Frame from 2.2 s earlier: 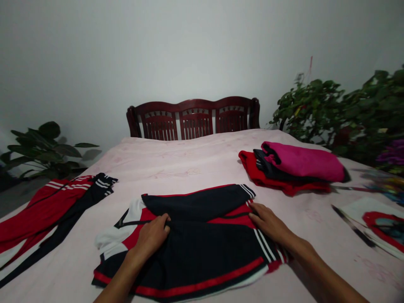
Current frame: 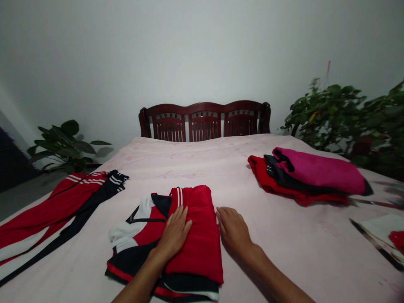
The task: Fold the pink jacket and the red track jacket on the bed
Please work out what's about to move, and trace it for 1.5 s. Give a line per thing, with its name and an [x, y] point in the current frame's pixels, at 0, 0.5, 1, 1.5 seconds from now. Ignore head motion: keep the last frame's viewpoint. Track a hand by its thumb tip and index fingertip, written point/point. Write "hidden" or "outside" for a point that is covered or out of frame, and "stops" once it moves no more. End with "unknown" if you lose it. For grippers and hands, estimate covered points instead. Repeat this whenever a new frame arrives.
red, navy and white track jacket: [170, 242] [177, 239] [178, 239] [183, 239]
right hand: [221, 224]/[214, 214] [201, 214]/[199, 198] [187, 223]/[185, 204] [198, 211]/[200, 196]

